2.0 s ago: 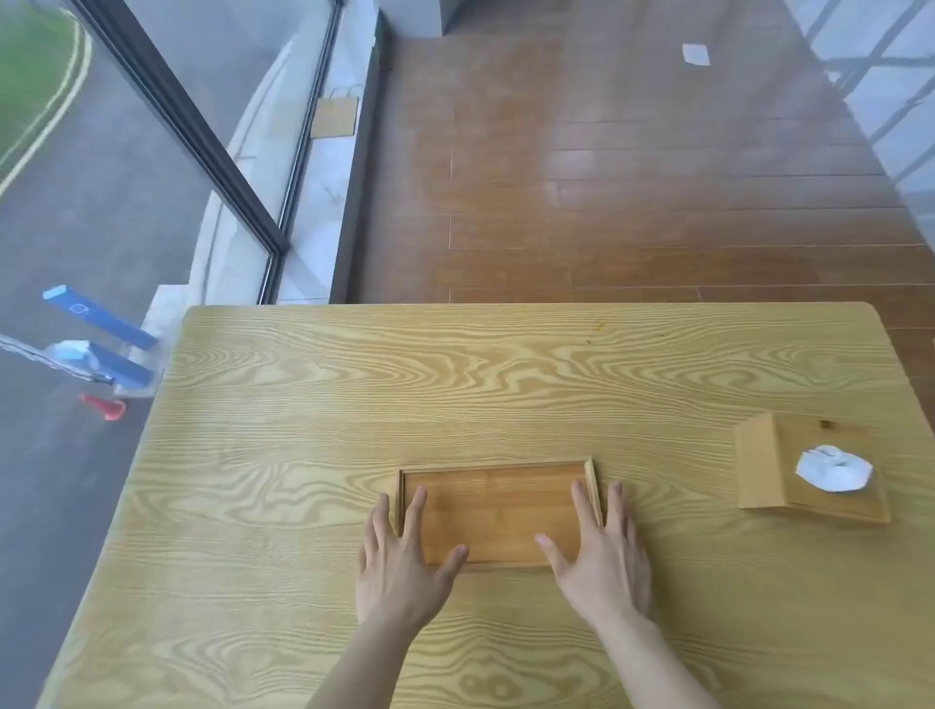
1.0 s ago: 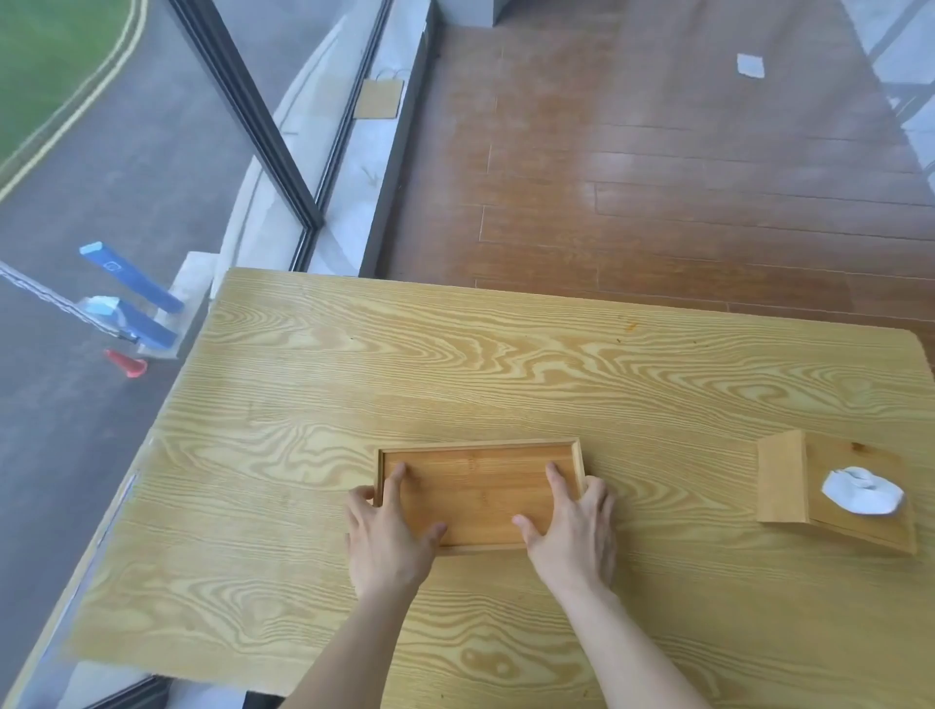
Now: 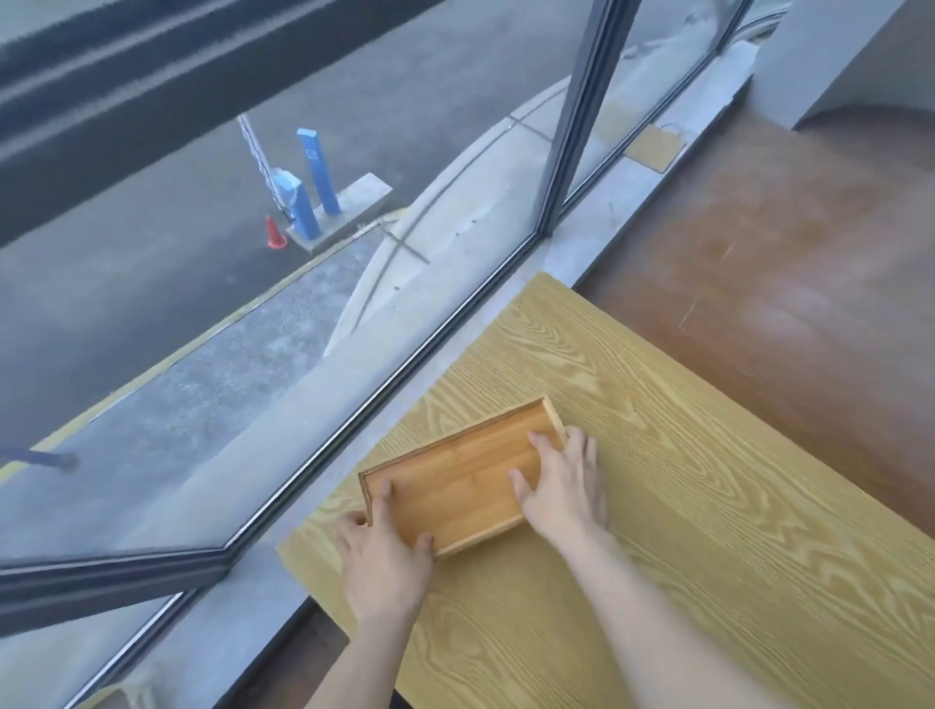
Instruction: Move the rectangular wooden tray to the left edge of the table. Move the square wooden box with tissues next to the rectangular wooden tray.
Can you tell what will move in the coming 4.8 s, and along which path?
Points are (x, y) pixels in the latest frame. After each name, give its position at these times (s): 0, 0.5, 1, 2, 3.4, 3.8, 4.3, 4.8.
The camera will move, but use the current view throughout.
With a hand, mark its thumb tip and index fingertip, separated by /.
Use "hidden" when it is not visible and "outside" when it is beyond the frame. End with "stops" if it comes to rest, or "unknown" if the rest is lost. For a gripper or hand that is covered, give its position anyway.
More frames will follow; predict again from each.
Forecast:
rectangular wooden tray: (465, 481) (442, 446) (442, 443) (443, 432) stops
left hand: (427, 532)/(380, 481) (415, 523)/(369, 473) (445, 508)/(420, 447) (450, 496)/(423, 438) (480, 475)/(449, 410) (563, 484)/(533, 402) outside/(887, 556) outside
right hand: (513, 468)/(535, 430) (458, 431)/(467, 386) (462, 478)/(478, 426) (470, 464)/(479, 416) (497, 460)/(545, 404) (593, 493)/(654, 437) outside outside

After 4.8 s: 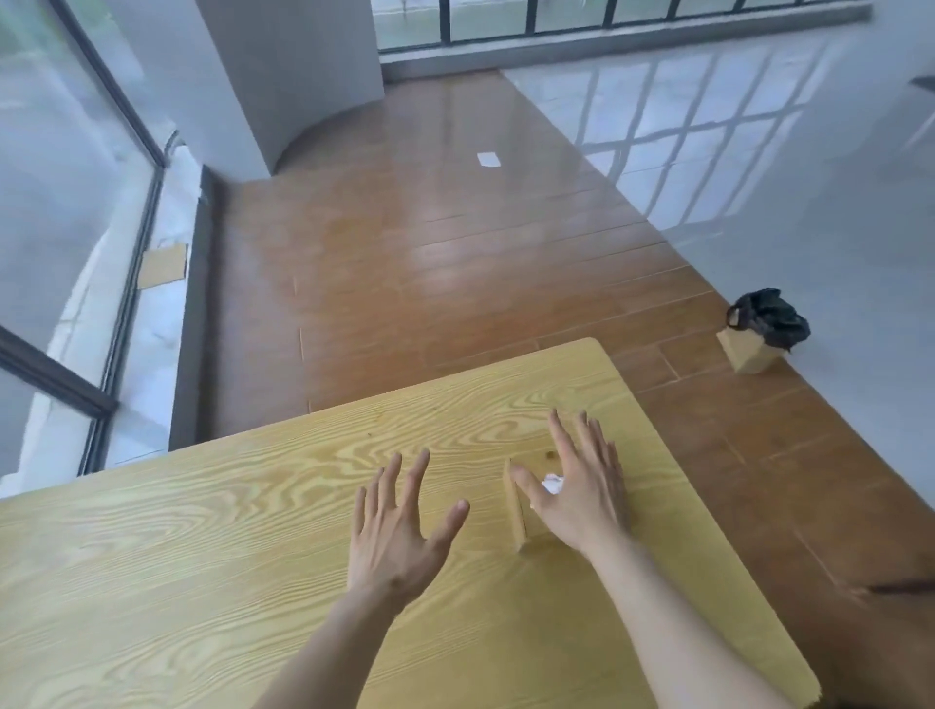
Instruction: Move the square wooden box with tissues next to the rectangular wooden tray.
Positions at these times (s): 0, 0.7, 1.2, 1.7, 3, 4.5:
square wooden tissue box: (549, 494) (549, 494) (545, 498) (450, 497) outside outside
left hand: (463, 501)/(421, 444) (528, 488)/(494, 479) (523, 508)/(504, 485) (423, 512)/(409, 491) outside outside
right hand: (515, 462)/(556, 404) (577, 478)/(576, 477) (571, 485)/(572, 483) (477, 492)/(476, 482) outside outside

